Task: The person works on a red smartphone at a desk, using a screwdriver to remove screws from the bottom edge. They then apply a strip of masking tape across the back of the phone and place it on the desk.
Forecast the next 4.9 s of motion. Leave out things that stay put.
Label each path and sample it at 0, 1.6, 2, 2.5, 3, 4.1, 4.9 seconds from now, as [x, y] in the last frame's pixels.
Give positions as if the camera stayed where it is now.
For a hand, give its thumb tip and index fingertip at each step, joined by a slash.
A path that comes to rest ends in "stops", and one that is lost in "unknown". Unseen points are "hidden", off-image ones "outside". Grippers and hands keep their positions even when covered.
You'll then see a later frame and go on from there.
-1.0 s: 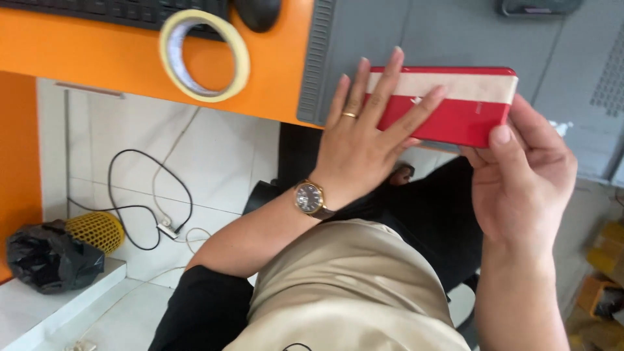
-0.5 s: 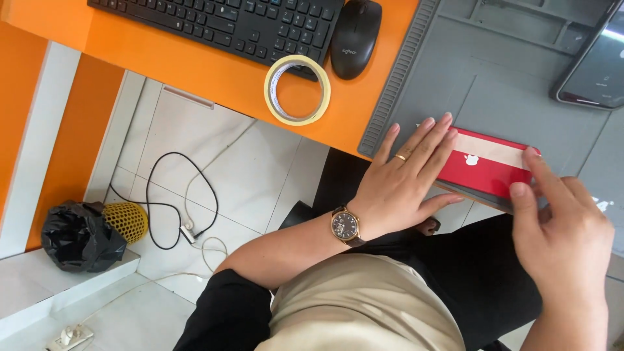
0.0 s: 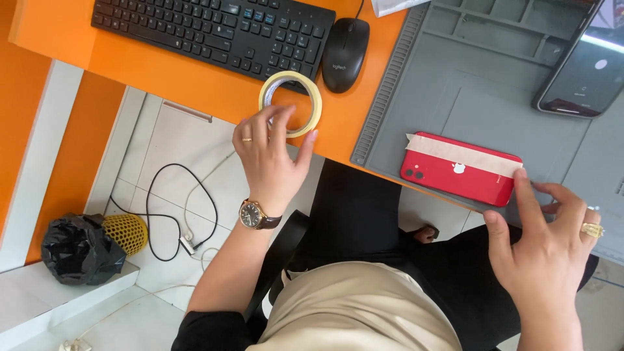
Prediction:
left hand: [312, 129]/[299, 120] [429, 173]/[446, 143] [429, 177]/[447, 147] [427, 178]/[450, 147] [429, 181]/[431, 157] [418, 148]/[414, 140] [417, 153]/[408, 147]

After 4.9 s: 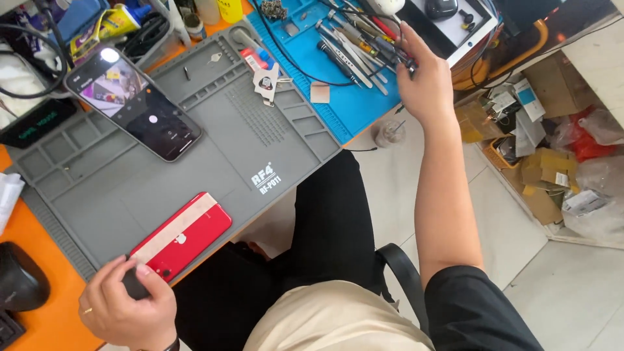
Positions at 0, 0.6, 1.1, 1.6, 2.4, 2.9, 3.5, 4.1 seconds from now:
blue-gray precision screwdriver: [392, 53] [379, 61] [382, 62] [384, 54] [390, 47] hidden hidden hidden
left hand: [134, 265]/[129, 266] [130, 263]/[129, 259] [135, 265]/[128, 254] [139, 261]/[128, 251] [141, 262]/[124, 250] [92, 306]/[54, 293] outside outside
right hand: [403, 65]/[402, 29] [401, 63]/[396, 47] [401, 64]/[392, 57] [396, 53]/[398, 46] [409, 66]/[411, 64] unknown

